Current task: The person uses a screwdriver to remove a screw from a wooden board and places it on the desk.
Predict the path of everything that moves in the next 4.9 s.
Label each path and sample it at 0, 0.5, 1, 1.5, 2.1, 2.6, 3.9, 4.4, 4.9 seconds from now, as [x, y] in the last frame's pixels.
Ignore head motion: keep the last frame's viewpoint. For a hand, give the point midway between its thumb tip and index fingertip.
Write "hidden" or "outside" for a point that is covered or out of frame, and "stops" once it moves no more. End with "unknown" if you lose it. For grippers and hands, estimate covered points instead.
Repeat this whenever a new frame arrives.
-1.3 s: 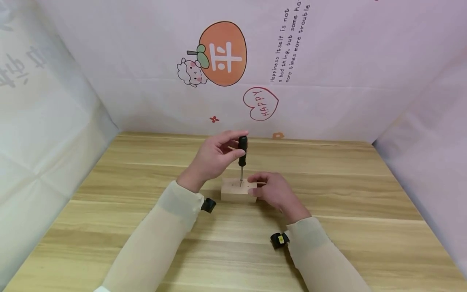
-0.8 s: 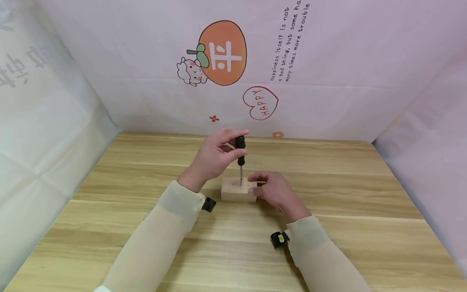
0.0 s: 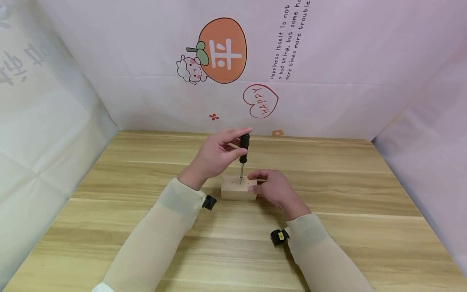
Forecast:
black-handled screwdriver: [243, 156] [243, 155] [242, 154] [244, 151] [230, 148] [193, 176] [194, 200] stops
left hand: [254, 140] [254, 139] [252, 138] [251, 135] [233, 128] [199, 153] [204, 177] [203, 177] [222, 173]

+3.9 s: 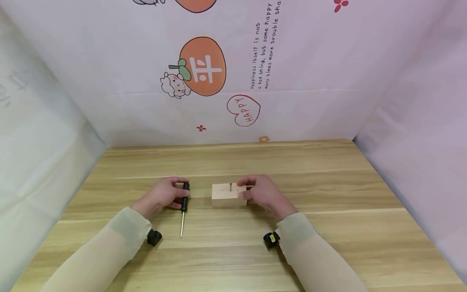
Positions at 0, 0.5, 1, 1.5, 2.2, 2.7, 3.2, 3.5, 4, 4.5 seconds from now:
left hand: [193, 186] [192, 186] [208, 180] [221, 189] stops
right hand: [242, 190] [242, 190] [242, 190] [241, 190] [244, 172] [232, 184] [232, 183] [232, 183] [231, 184] [233, 180]

